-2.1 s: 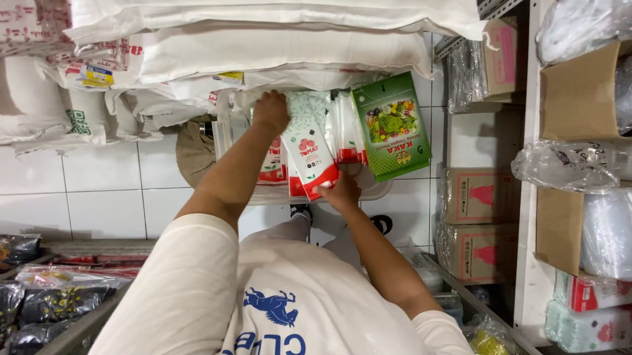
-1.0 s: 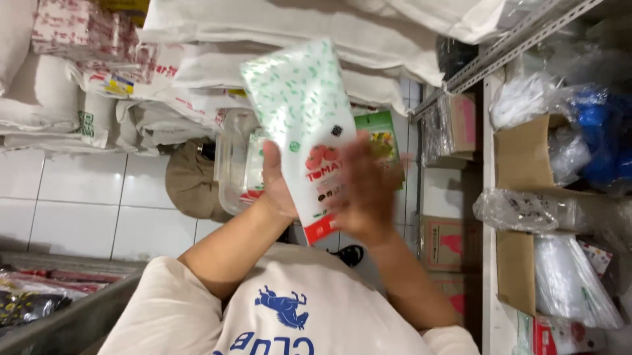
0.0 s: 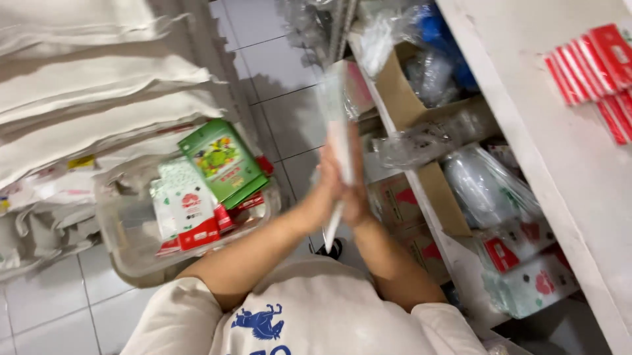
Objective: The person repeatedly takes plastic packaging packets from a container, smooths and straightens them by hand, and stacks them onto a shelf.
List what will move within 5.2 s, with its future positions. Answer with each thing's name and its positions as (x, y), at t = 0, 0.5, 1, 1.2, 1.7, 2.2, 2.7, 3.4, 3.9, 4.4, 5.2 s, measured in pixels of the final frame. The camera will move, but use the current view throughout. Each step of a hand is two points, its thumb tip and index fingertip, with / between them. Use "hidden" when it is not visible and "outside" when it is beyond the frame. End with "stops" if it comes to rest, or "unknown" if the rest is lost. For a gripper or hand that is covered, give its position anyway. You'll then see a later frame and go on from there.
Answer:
long white and red TOMAT packet: (341, 148) (578, 150) (629, 120) (611, 88) outside outside outside stops
long white and red TOMAT packet: (190, 202) (190, 202) (190, 202) (190, 202) (190, 202) (190, 202) (190, 202) (190, 202) (190, 202) (202, 149) (168, 172)
left hand: (327, 164)/(344, 137) (490, 186)/(505, 133) (593, 125)/(597, 65) (594, 70)/(580, 74) outside/(617, 12) (616, 9)/outside (589, 36)/(615, 13) (404, 107)/(406, 100) (261, 126)/(262, 120) (181, 124)/(177, 114) (104, 136)/(107, 140)
right hand: (338, 180)/(354, 128) (581, 198)/(531, 138) (552, 154)/(563, 113) (538, 132)/(602, 98) (609, 122)/(600, 114) (626, 115)/outside (611, 117)/(616, 110) (494, 103)/(493, 93) (305, 124)/(299, 117) (200, 188)/(213, 164) (191, 174)/(188, 168)

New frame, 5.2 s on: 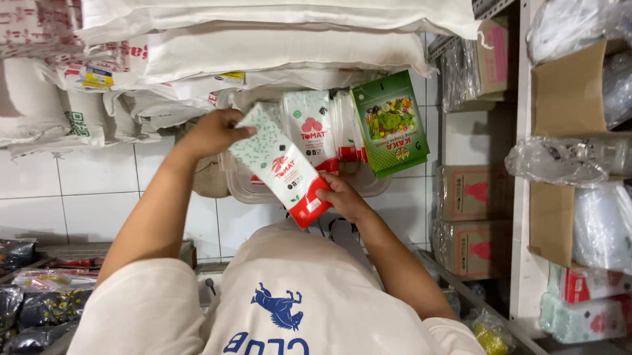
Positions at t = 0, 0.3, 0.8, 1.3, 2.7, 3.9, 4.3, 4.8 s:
long white and red TOMAT packet: (279, 166) (300, 157) (430, 152) (591, 221) outside outside outside outside
left hand: (249, 134)/(244, 132) (253, 191)/(325, 129) (418, 183)/(494, 156) (563, 215)/(601, 207) outside outside outside outside
right hand: (319, 193)/(311, 179) (359, 212)/(346, 185) (429, 234)/(469, 189) outside outside outside outside outside

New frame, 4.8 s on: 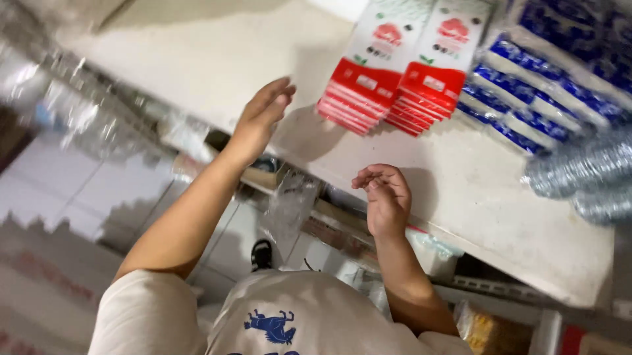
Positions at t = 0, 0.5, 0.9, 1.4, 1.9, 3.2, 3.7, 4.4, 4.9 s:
wide white and red TOMAT packet: (101, 339) (101, 339) (101, 339) (101, 339) (109, 312) (11, 336) (124, 271) (196, 184) (245, 173)
left hand: (282, 103)/(289, 86) (199, 257)/(204, 233) (136, 326)/(138, 300) (36, 341)/(40, 337) (72, 309)/(57, 301) outside (87, 294)/(124, 239) (253, 239)/(224, 197) (209, 164)/(158, 116)
right hand: (376, 187)/(374, 174) (278, 220)/(270, 209) (201, 293)/(192, 289) (145, 350)/(145, 339) (132, 338)/(146, 321) outside/(41, 333) (96, 319)/(45, 280) (220, 176)/(182, 147) (246, 189)/(238, 133)

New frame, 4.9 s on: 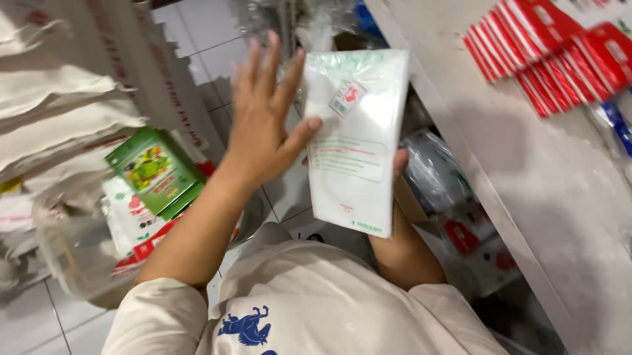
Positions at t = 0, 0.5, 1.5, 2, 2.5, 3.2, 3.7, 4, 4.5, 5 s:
wide white and red TOMAT packet: (354, 141) (393, 76) (461, 33) outside stops
wide white and red TOMAT packet: (136, 212) (136, 212) (136, 212) (136, 212) (136, 212) (136, 212) (137, 182) (137, 185) outside outside
left hand: (321, 119)/(297, 53) (386, 18)/(391, 20) (447, 9)/(442, 5) outside (330, 95)/(334, 90) (87, 173)/(88, 172) (106, 165)/(104, 152) (100, 171)/(93, 163) outside outside
right hand: (345, 156)/(353, 100) (387, 144)/(381, 136) (474, 71)/(460, 65) (472, 85)/(464, 70) (404, 99)/(404, 86) (161, 210)/(159, 209) (146, 213)/(164, 195) (150, 205)/(165, 195) (69, 216)/(70, 206) (42, 229)/(9, 187)

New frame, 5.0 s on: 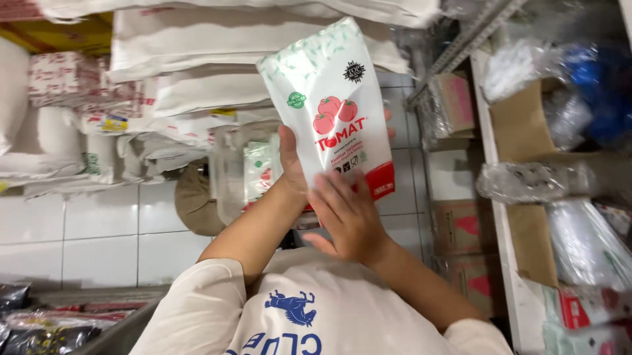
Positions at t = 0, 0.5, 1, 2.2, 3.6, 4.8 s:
wide white and red TOMAT packet: (334, 123) (494, 181) (591, 214) outside outside hidden
left hand: (273, 127)/(364, 97) (449, 190)/(487, 184) (598, 213)/(592, 198) outside outside (423, 182)/(420, 169)
right hand: (312, 228)/(319, 190) (536, 192)/(569, 142) (621, 268)/outside outside outside (509, 206)/(507, 192)

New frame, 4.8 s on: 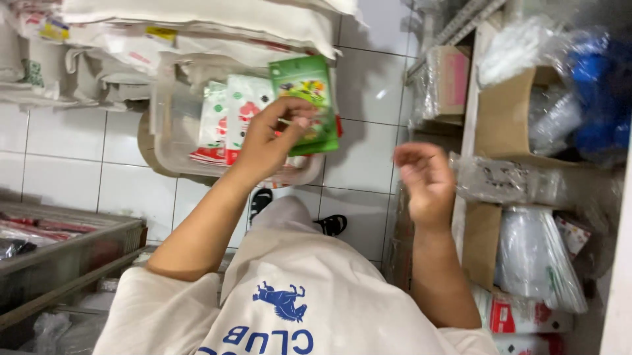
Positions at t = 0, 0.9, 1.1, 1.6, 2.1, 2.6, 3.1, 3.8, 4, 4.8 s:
wide white and red TOMAT packet: (247, 116) (257, 126) (250, 120) (193, 100) (347, 128) (464, 196) outside outside outside outside
left hand: (304, 122)/(308, 109) (236, 99)/(234, 78) (226, 92)/(224, 82) (64, 50)/(170, 27) (302, 96)/(362, 101) (461, 140)/(512, 154) outside outside outside outside
right hand: (403, 169)/(403, 152) (255, 151)/(271, 143) (253, 141)/(257, 139) (224, 153)/(223, 143) (321, 158)/(366, 113) (475, 191)/(555, 149) outside outside outside outside

